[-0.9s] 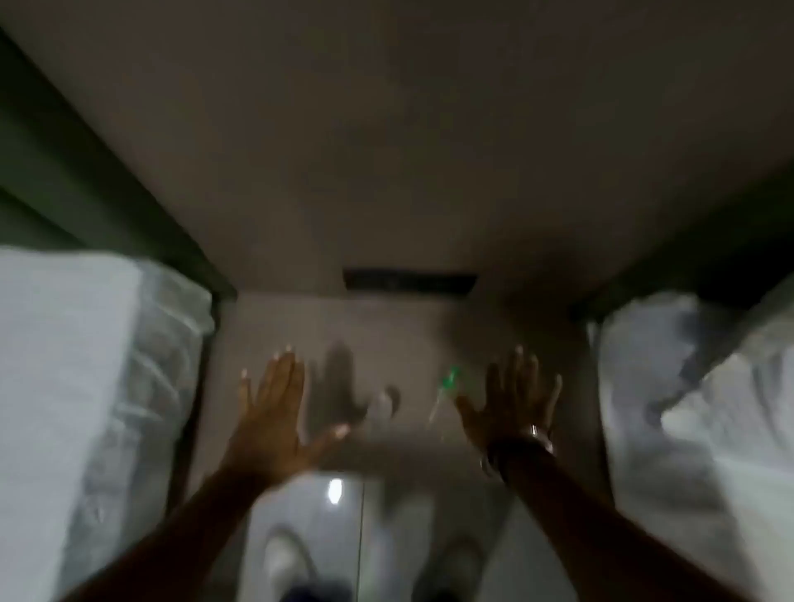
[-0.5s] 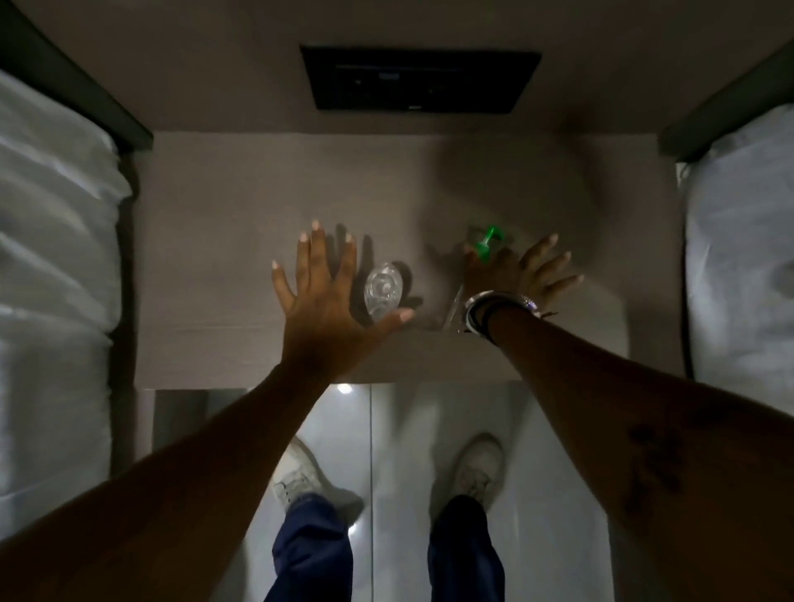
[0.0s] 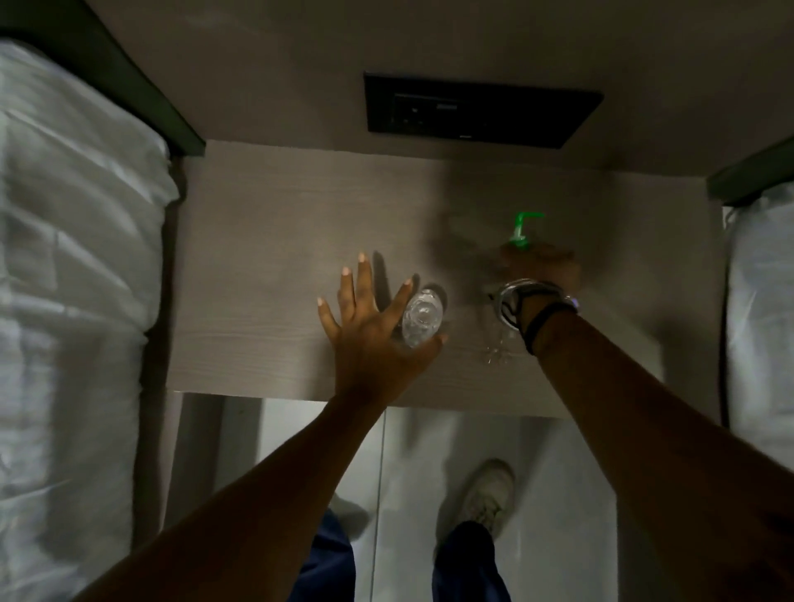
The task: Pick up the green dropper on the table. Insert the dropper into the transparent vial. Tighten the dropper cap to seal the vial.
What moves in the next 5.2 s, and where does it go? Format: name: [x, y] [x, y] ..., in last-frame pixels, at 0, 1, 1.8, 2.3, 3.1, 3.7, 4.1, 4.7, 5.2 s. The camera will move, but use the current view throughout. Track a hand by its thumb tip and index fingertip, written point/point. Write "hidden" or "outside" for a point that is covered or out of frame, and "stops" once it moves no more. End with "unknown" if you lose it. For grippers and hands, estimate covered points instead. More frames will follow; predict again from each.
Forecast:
green pump dropper with clear tube: [520, 240] [501, 256] [430, 313] [432, 317] [434, 312] [429, 317] [434, 315] [431, 314] [430, 323]
left hand: [445, 333]/[410, 280] [437, 337]/[412, 295] [436, 333]/[413, 296] [438, 335]/[413, 294] [438, 331]/[415, 297] [439, 338]/[410, 307] stops
right hand: [508, 243]/[524, 247] [472, 269]/[491, 225] [420, 338]/[440, 292] [399, 340]/[434, 269] [412, 336]/[429, 290] [428, 347]/[433, 311] [429, 346]/[428, 299] [444, 367]/[439, 335] [408, 352]/[426, 291]

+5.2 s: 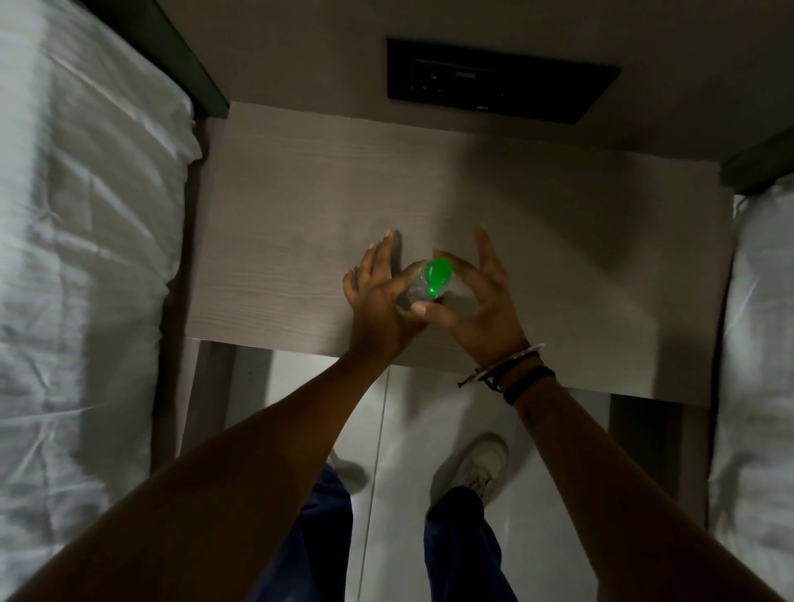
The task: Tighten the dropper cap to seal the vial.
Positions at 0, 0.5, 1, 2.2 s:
green pump dropper with clear tube: [437, 274] [439, 263] [446, 269] [455, 269]
right hand: [414, 308]/[435, 252] [425, 285]/[431, 249] [426, 287]/[437, 251] [447, 260]/[469, 275]

